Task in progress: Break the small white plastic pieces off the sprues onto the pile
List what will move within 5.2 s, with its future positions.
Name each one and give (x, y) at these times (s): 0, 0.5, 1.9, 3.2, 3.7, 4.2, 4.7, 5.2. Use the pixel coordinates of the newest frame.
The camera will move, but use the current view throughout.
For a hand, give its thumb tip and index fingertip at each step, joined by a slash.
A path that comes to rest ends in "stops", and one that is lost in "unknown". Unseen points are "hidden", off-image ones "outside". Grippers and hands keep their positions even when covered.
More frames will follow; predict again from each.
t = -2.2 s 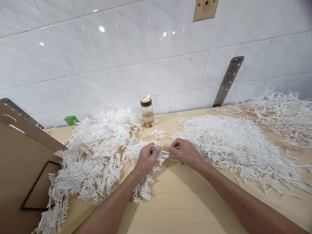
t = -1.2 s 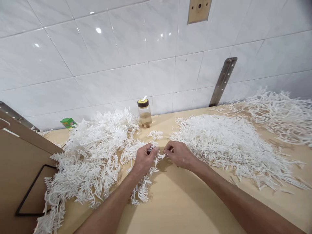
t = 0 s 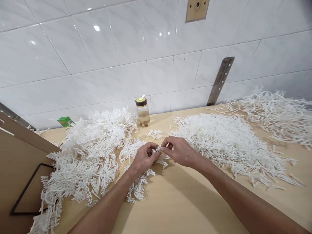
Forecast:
white plastic sprue with small pieces: (160, 157) (162, 154) (159, 154) (156, 149) (156, 151) (158, 146) (157, 148) (156, 148)
left hand: (162, 152)/(159, 150) (159, 150)/(159, 150) (156, 146)/(156, 150) (157, 147)/(153, 146) (150, 150)/(158, 148) (155, 147)/(156, 143) (157, 147)/(157, 146) (155, 146)/(154, 147)
right hand: (164, 148)/(164, 150) (163, 146)/(167, 149) (159, 144)/(165, 152) (160, 145)/(164, 148) (158, 146)/(160, 150) (160, 141)/(162, 147) (159, 144)/(159, 147) (158, 146)/(159, 148)

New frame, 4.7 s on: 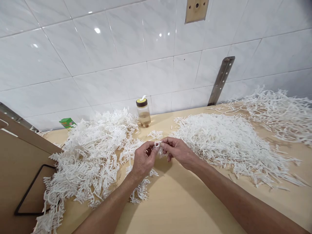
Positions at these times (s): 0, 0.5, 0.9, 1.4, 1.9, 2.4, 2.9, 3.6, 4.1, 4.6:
white plastic sprue with small pieces: (158, 149) (157, 149) (158, 151) (160, 156) (159, 159) (158, 161) (162, 154) (160, 156) (159, 159) (160, 151)
left hand: (158, 148)/(158, 147) (156, 147)/(155, 147) (158, 147)/(157, 151) (159, 148)/(155, 155) (159, 151)/(155, 157) (159, 153)/(155, 157) (160, 148)/(157, 148) (160, 148)/(158, 153) (160, 149)/(158, 154) (158, 145)/(154, 153)
right hand: (160, 144)/(160, 147) (159, 146)/(160, 149) (160, 145)/(160, 144) (162, 146)/(161, 149) (164, 148)/(162, 152) (164, 149)/(162, 153) (176, 138)/(173, 138) (163, 146)/(161, 150) (168, 143)/(167, 146) (165, 144)/(162, 146)

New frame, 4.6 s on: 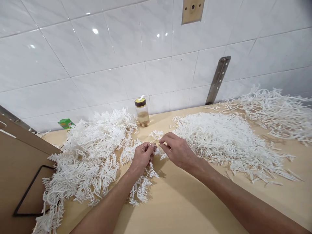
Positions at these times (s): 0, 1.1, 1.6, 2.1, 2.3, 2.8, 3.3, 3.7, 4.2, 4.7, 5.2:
white plastic sprue with small pieces: (158, 150) (159, 158) (158, 149) (158, 152) (158, 153) (157, 153) (158, 153) (158, 154) (157, 155) (157, 156) (157, 148)
right hand: (163, 143)/(161, 145) (169, 138)/(167, 141) (163, 142)/(160, 142) (161, 147)/(158, 150) (160, 147)/(157, 150) (162, 147)/(162, 151) (160, 147)/(158, 149) (161, 147)/(159, 149) (161, 147)/(161, 150) (161, 147)/(160, 150) (177, 136)/(174, 136)

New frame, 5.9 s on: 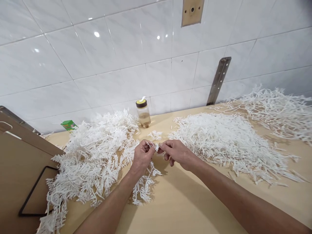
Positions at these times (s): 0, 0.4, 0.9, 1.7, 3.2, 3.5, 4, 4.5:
white plastic sprue with small pieces: (156, 147) (157, 148) (157, 152) stops
left hand: (157, 146)/(153, 147) (157, 147)/(156, 149) (158, 147)/(157, 149) (157, 146)/(156, 149) (155, 148)/(157, 148) (155, 149)/(158, 150) (156, 150)/(158, 153) (154, 147)/(155, 149)
right hand: (159, 144)/(160, 152) (161, 149)/(160, 150) (161, 148)/(160, 150) (167, 147)/(167, 148) (172, 136)/(174, 136) (162, 144)/(163, 150) (163, 149)/(161, 151) (179, 136)/(177, 137)

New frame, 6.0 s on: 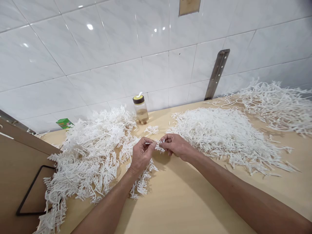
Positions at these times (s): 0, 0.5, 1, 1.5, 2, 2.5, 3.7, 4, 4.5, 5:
white plastic sprue with small pieces: (157, 146) (157, 144) (155, 142) (154, 142) (154, 143) (154, 142) (163, 150) (162, 149) (160, 147) (159, 145)
left hand: (155, 143)/(154, 144) (154, 141)/(150, 142) (157, 143)/(156, 147) (154, 142)/(152, 145) (152, 141)/(151, 147) (152, 141)/(152, 146) (161, 150)/(160, 156) (161, 149)/(160, 154) (159, 146)/(157, 152) (158, 144)/(157, 150)
right hand: (159, 146)/(162, 144) (159, 142)/(161, 140) (156, 141)/(159, 140) (157, 138)/(160, 142) (158, 136)/(161, 141) (160, 137)/(161, 143) (170, 141)/(166, 140) (168, 142)/(165, 141) (167, 141)/(164, 142) (164, 143)/(164, 148)

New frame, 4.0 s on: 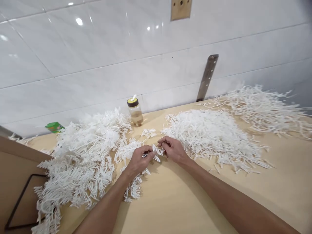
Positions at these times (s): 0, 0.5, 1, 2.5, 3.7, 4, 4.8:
right hand: (162, 145)/(159, 144) (161, 145)/(159, 145) (159, 146)/(159, 151) (159, 150)/(161, 151) (159, 150)/(160, 155) (159, 153)/(160, 156) (165, 151)/(167, 151)

